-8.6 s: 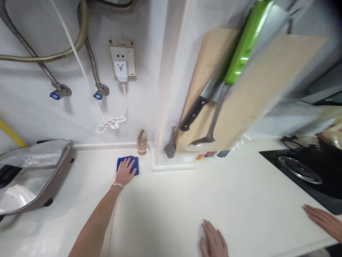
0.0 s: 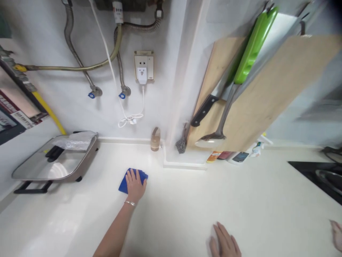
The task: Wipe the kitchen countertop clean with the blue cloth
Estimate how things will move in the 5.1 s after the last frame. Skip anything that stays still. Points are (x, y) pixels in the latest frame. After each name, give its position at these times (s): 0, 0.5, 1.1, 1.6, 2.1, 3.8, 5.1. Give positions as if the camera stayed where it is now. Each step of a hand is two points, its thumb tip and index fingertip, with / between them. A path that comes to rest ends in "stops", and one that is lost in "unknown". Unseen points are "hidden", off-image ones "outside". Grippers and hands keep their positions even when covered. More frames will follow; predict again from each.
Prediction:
blue cloth: (133, 182) (135, 206) (156, 222) (175, 245) (198, 251) (121, 192) (207, 211)
left hand: (144, 178)/(137, 170) (141, 197)/(138, 185) (169, 217)/(167, 200) (191, 240)/(186, 218) (215, 247)/(208, 225) (129, 182)/(123, 176) (153, 187)/(148, 178)

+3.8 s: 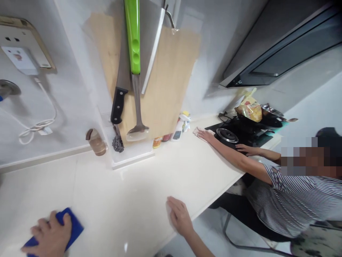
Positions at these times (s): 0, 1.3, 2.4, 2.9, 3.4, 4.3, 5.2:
blue cloth: (55, 234) (158, 196) (173, 149) (170, 161) (177, 198) (129, 181) (156, 193)
left hand: (66, 215)/(56, 211) (102, 203)/(95, 195) (103, 204)/(95, 195) stops
right hand: (175, 212)/(167, 202) (146, 202)/(142, 191) (165, 150)/(164, 144) (161, 164)/(160, 156) (172, 209)/(165, 197) (119, 189)/(119, 177) (152, 200)/(150, 187)

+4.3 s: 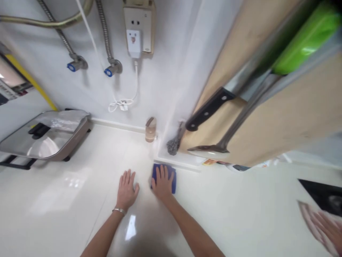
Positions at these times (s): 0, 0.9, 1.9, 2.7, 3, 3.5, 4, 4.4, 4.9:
blue cloth: (164, 178) (186, 211) (184, 203) (217, 212) (217, 212) (226, 182) (223, 173) (230, 197) (241, 254)
right hand: (153, 179)/(157, 168) (179, 215)/(181, 199) (187, 192)/(187, 190) (205, 201)/(205, 190) (212, 218)/(208, 202) (219, 178)/(224, 172) (216, 168)/(222, 163) (224, 196)/(229, 186) (231, 248)/(241, 237)

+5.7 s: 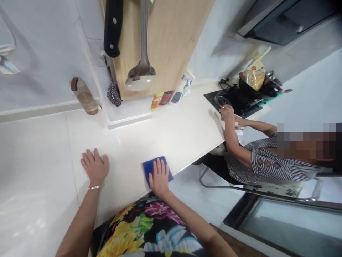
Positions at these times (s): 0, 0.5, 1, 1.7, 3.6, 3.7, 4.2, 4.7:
blue cloth: (157, 172) (128, 174) (124, 169) (118, 165) (93, 142) (94, 145) (124, 145) (149, 130)
left hand: (105, 157)/(96, 150) (103, 159)/(98, 153) (123, 170)/(122, 159) (128, 173)/(127, 159) (103, 142)/(100, 132) (104, 145)/(101, 134) (133, 146)/(130, 135) (157, 132)/(154, 123)
right hand: (150, 175)/(154, 161) (117, 181)/(120, 164) (151, 170)/(147, 162) (164, 171)/(163, 164) unknown

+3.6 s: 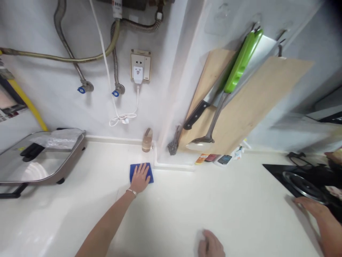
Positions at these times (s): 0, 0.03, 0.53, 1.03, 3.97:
blue cloth: (141, 173) (141, 176) (164, 187) (191, 181) (131, 174)
left hand: (149, 176)/(149, 166) (149, 179)/(150, 168) (172, 192)/(172, 179) (200, 187)/(198, 176) (143, 177)/(141, 165)

